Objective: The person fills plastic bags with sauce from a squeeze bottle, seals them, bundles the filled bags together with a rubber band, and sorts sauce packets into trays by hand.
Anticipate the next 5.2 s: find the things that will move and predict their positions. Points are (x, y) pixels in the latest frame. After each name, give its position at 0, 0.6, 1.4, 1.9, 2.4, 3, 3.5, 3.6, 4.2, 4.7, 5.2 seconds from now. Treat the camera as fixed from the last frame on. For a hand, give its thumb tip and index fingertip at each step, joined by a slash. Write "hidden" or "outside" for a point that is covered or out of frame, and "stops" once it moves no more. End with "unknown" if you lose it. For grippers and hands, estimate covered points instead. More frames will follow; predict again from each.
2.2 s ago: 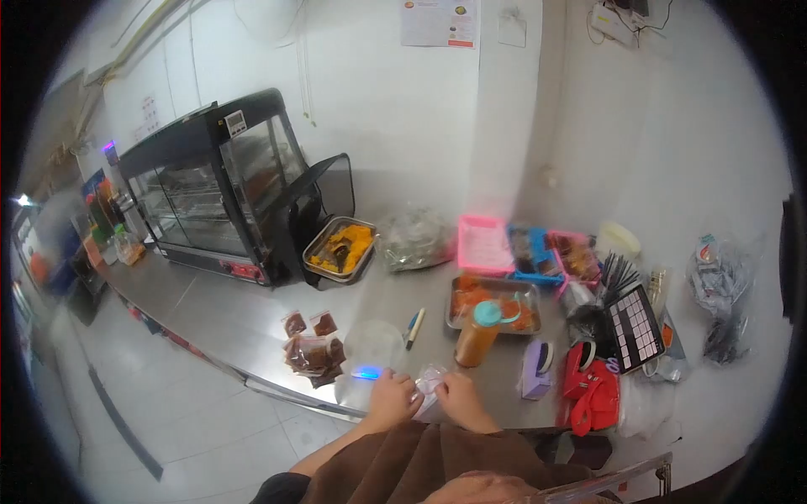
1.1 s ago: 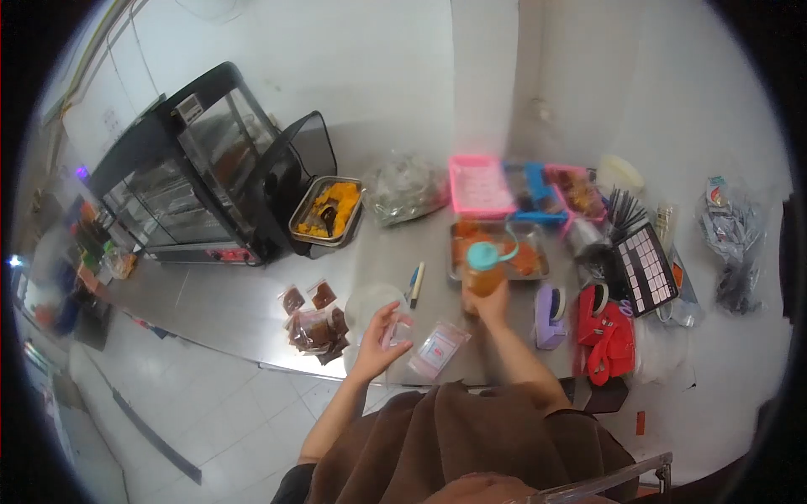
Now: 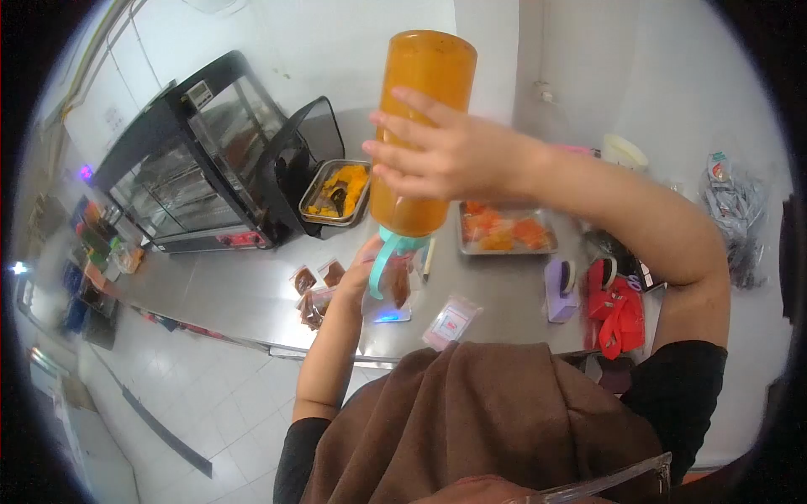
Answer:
orange squeeze bottle with teal cap: (420, 139) (438, 150) (504, 257) (492, 257) (492, 257) (492, 257) (492, 257) (492, 257) (499, 255) (503, 254) (504, 267)
small clear sauce bag: hidden hidden hidden hidden hidden (458, 306) (451, 295) (456, 300) (422, 295) (409, 294) (409, 288)
left hand: (388, 264)/(405, 233) (377, 267)/(404, 238) (405, 270)/(390, 243) (471, 316)/(475, 293) (447, 296)/(441, 280) (457, 312)/(455, 309) (453, 318)/(447, 313) (458, 327)/(459, 311) (443, 311)/(423, 274) (431, 310)/(409, 273) (426, 305)/(405, 266)
right hand: (416, 172)/(389, 167) (442, 172)/(402, 166) (488, 278)/(515, 250) (467, 322)/(463, 303) (479, 304)/(477, 297) (466, 313)/(466, 312) (464, 310)/(463, 301) (462, 314)/(459, 299) (483, 270)/(515, 248) (491, 274)/(516, 247) (491, 282)/(514, 253)

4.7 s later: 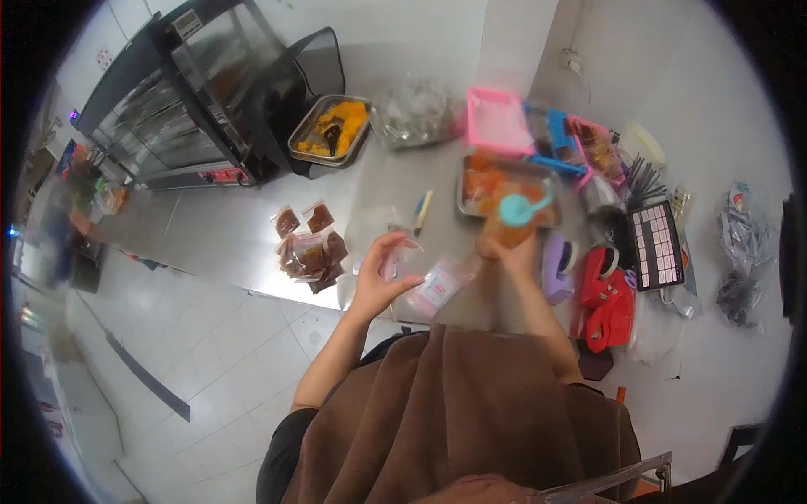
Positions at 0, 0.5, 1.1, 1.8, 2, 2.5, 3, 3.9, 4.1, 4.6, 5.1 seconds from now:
orange squeeze bottle with teal cap: (508, 224) (508, 241) (513, 114) (426, 41) (424, 41) (409, 43) (396, 46) (395, 43) (392, 38) (381, 29) (372, 47)
small clear sauce bag: (400, 260) (400, 253) (406, 240) (405, 235) (405, 242) (401, 241) (404, 242) (404, 240) (405, 238) (403, 239) (397, 245)
left hand: (424, 281)/(403, 234) (418, 275)/(399, 227) (411, 255)/(423, 205) (386, 242)/(428, 196) (386, 239)/(431, 184) (383, 231)/(426, 171) (381, 233)/(423, 175) (373, 225)/(424, 175) (373, 223)/(426, 173) (374, 230)/(430, 175) (368, 234)/(423, 184)
right hand: (491, 243)/(521, 218) (490, 253)/(520, 225) (512, 148)/(452, 133) (436, 94)/(375, 104) (440, 96)/(376, 98) (423, 79)/(362, 101) (413, 70)/(337, 101) (417, 59)/(350, 93) (421, 37)/(336, 90) (378, 88)/(343, 112) (390, 52)/(314, 96)

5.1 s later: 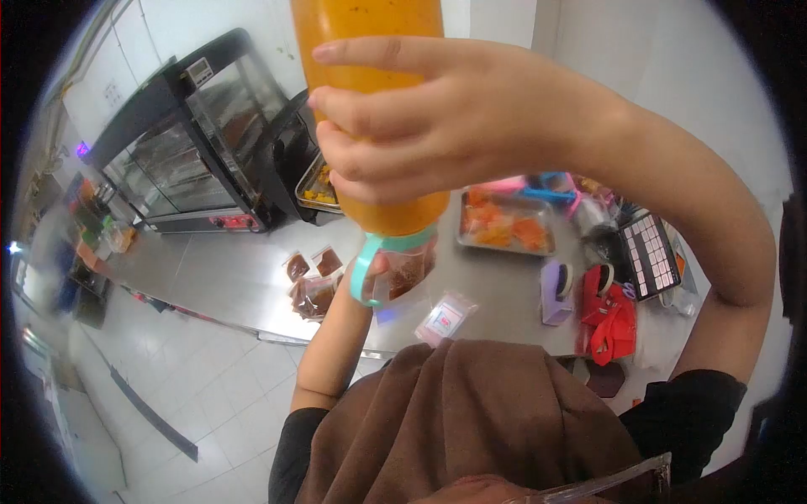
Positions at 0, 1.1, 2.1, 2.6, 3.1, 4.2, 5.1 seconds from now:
orange squeeze bottle with teal cap: (381, 113) (367, 115) (352, 105) (355, 104) (352, 101) (477, 260) (538, 283)
small clear sauce bag: (405, 271) (395, 272) (390, 267) (388, 265) (387, 262) (371, 257) (364, 288)
left hand: (381, 261)/(423, 220) (370, 259)/(408, 218) (361, 259)/(405, 225) (360, 257)/(402, 213) (358, 254)/(397, 215) (385, 267)/(374, 237) (416, 264)/(376, 254)
right hand: (393, 116)/(345, 151) (371, 129)/(341, 143) (340, 142)/(327, 146) (359, 140)/(337, 147) (345, 141)/(329, 141) (468, 283)/(488, 240) (522, 306)/(549, 273)

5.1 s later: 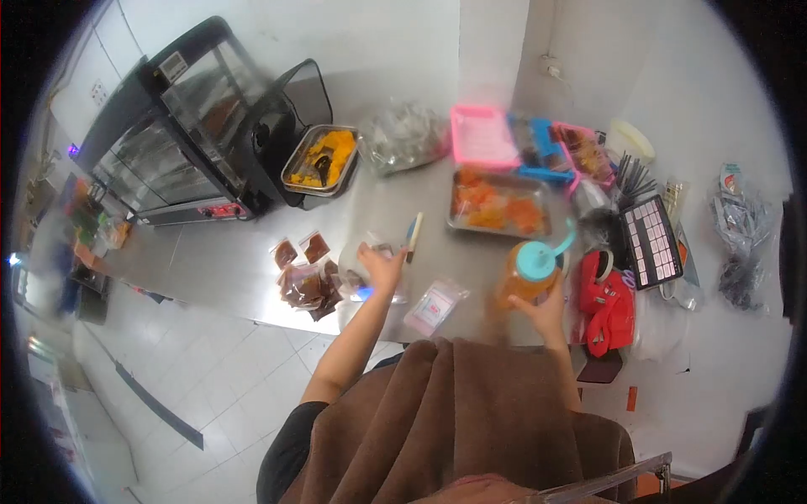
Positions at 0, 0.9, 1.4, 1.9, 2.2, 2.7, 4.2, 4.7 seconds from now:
orange squeeze bottle with teal cap: (531, 273) (523, 278) (542, 188) (447, 117) (389, 117) (367, 117) (388, 115) (393, 113)
small clear sauce bag: (381, 249) (376, 242) (446, 258) (433, 289) (418, 288) (410, 287) (408, 284) (407, 281)
left hand: (403, 249)/(362, 240) (391, 239)/(367, 232) (454, 272)/(446, 236) (443, 306)/(448, 258) (423, 310)/(426, 264) (415, 305)/(425, 254) (418, 295)/(424, 245) (418, 291)/(424, 246)
right hand: (513, 298)/(543, 262) (508, 295)/(533, 268) (555, 217)/(545, 167) (474, 177)/(401, 194) (418, 175)/(338, 204) (377, 172)/(312, 201) (403, 179)/(353, 189) (410, 172)/(355, 189)

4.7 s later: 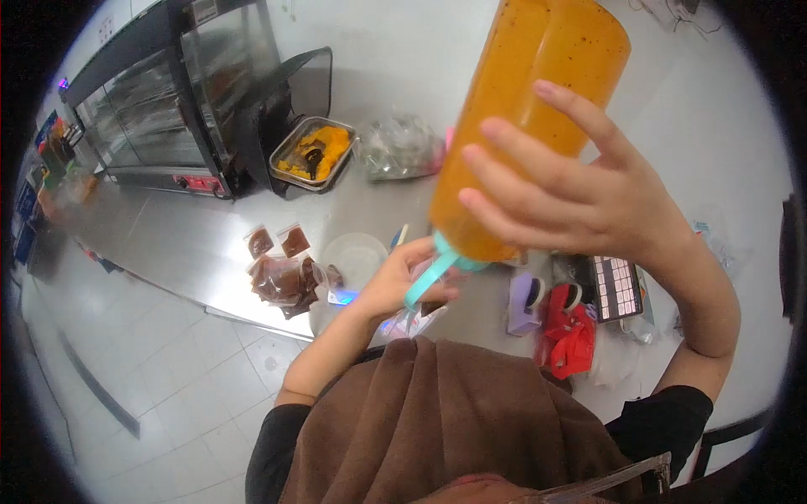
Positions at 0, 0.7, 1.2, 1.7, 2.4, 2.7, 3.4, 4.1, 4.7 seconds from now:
orange squeeze bottle with teal cap: (523, 132) (528, 137) (536, 140) (539, 145) (533, 145) (524, 143) (517, 139) (522, 159) (506, 297)
small clear sauce bag: (435, 287) (436, 290) (437, 294) (438, 297) (437, 298) (436, 295) (436, 293) (428, 285) (371, 255)
left hand: (457, 297)/(462, 255) (452, 303)/(462, 255) (457, 305)/(465, 255) (458, 312)/(467, 262) (458, 310)/(465, 261) (456, 307)/(463, 256) (452, 305)/(460, 259) (449, 299)/(453, 253) (379, 265)/(368, 238)
right hand: (510, 185)/(475, 186) (523, 195)/(490, 188) (527, 189)/(486, 196) (533, 195)/(493, 198) (530, 202)/(493, 201) (514, 199)/(477, 202) (510, 190)/(474, 198) (522, 200)/(498, 191) (493, 316)/(522, 286)

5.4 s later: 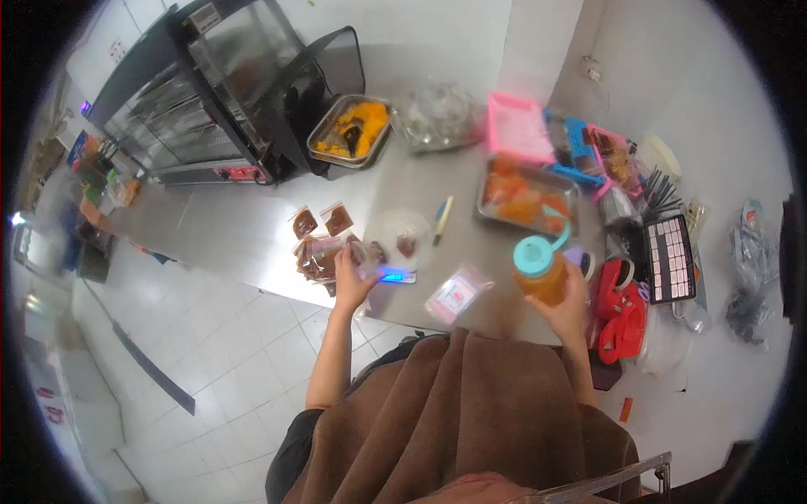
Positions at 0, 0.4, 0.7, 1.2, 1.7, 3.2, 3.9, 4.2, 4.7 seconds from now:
orange squeeze bottle with teal cap: (540, 271) (512, 267) (502, 264) (455, 171) (325, 82) (219, 106) (331, 82) (467, 93) (543, 223)
small clear sauce bag: (373, 255) (373, 251) (376, 252) (384, 242) (343, 258) (338, 281) (364, 277) (400, 262) (463, 268)
left hand: (381, 275)/(346, 242) (385, 264)/(366, 232) (390, 259)/(371, 235) (400, 250)/(391, 230) (369, 248)/(386, 219) (330, 272)/(427, 205) (361, 262)/(450, 204) (392, 246)/(461, 216) (473, 264)/(489, 246)
right hand: (531, 299)/(562, 258) (507, 298)/(534, 250) (499, 293)/(524, 245) (457, 203)/(416, 181) (352, 139)/(276, 159) (240, 128)/(194, 161) (316, 84)/(272, 99) (464, 122)/(414, 117) (556, 251)/(566, 197)

